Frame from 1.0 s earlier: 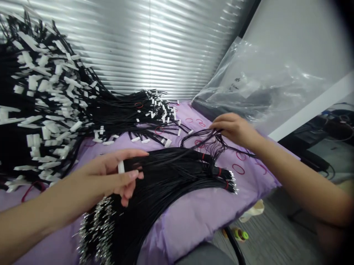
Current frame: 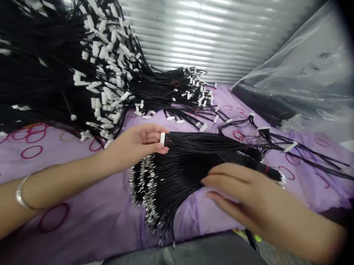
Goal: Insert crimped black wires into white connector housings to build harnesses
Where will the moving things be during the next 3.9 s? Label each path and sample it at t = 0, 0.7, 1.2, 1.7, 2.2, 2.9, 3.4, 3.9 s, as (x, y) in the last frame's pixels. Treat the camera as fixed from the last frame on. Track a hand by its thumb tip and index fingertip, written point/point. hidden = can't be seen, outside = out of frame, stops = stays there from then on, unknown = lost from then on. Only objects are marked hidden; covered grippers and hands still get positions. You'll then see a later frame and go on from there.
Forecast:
black wire harness with white connector: (163, 138) (163, 143) (163, 159) stops
small bunch of crimped black wires: hidden (170, 183) (175, 165) (176, 162) stops
left hand: (169, 149)/(172, 134) (167, 149)/(172, 139) (171, 167)/(171, 155) (171, 167)/(172, 154) stops
right hand: (212, 191)/(202, 186) (170, 178)/(171, 183) (177, 166)/(176, 173) (174, 165)/(174, 171) (180, 162)/(182, 169) (181, 162)/(186, 170) (180, 161)/(186, 170) (178, 163)/(184, 171)

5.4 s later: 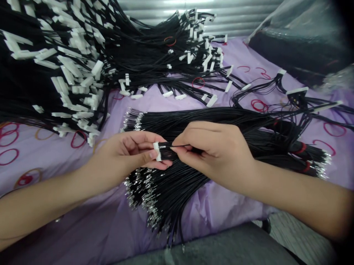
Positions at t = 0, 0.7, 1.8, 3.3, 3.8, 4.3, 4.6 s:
small bunch of crimped black wires: (172, 146) (182, 142) (171, 147) hidden hidden hidden hidden
small bunch of crimped black wires: hidden hidden hidden hidden (169, 188) (179, 156) (178, 154)
left hand: (168, 153)/(172, 145) (170, 151)/(167, 140) (171, 154)/(171, 147) (164, 152)/(164, 139) (167, 152)/(165, 141) stops
right hand: (176, 146)/(178, 155) (191, 131)/(176, 124) (176, 149)/(181, 159) (177, 191)/(178, 200) (170, 189)/(175, 198) (184, 160)/(188, 167) (185, 159)/(188, 165)

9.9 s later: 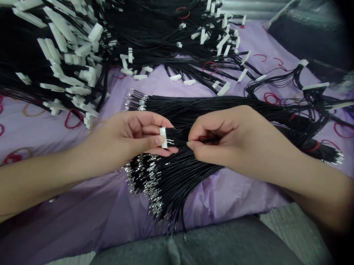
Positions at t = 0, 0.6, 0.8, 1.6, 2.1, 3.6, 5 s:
small bunch of crimped black wires: (186, 142) (186, 144) (185, 144) (183, 141) (182, 139) (176, 140) (182, 138)
left hand: (169, 139)/(176, 130) (169, 140)/(174, 131) (170, 144)/(175, 132) (170, 144)/(175, 130) (171, 142)/(174, 129) (174, 147)/(178, 129) (172, 143)/(180, 127)
right hand: (195, 148)/(197, 157) (191, 148)/(197, 159) (190, 148)/(200, 157) (187, 146)/(192, 155) (186, 146)/(193, 152) (181, 142)/(181, 150) (186, 138)/(188, 148)

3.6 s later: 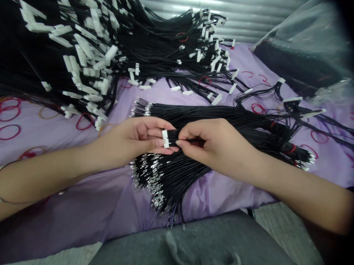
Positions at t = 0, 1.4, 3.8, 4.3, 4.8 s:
black wire harness with white connector: (165, 138) (166, 138) outside hidden hidden
left hand: (175, 146)/(179, 132) (173, 143)/(181, 130) (248, 155)/(256, 121) (314, 153)/(306, 118) (209, 158)/(208, 114)
right hand: (181, 143)/(181, 149) (185, 139)/(187, 148) outside outside (277, 114)/(260, 99)

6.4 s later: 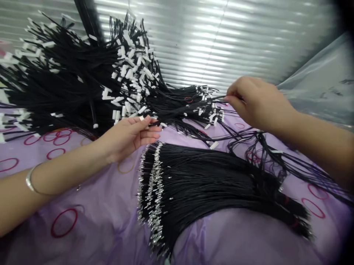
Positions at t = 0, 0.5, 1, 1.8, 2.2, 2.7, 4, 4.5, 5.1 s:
black wire harness with white connector: (150, 120) (152, 124) (164, 145) (167, 159) (172, 176) (171, 176) (172, 177) stops
crimped black wire: hidden hidden hidden (178, 182) (185, 181) (188, 174) (181, 177) (177, 175) (178, 173)
left hand: (152, 118)/(156, 122) (157, 122)/(159, 125) (169, 144)/(174, 149) (174, 160)/(178, 160) (178, 181)/(180, 184) (175, 180)/(182, 183) (176, 183)/(182, 189) (176, 182)/(181, 189) (183, 178)/(177, 182)
right hand: (225, 97)/(223, 96) (210, 114)/(208, 103) (228, 151)/(219, 115) (183, 182)/(181, 189) (186, 182)/(187, 191) (191, 178)/(194, 185) (184, 178)/(186, 185) (180, 174)/(180, 184) (180, 174)/(181, 182)

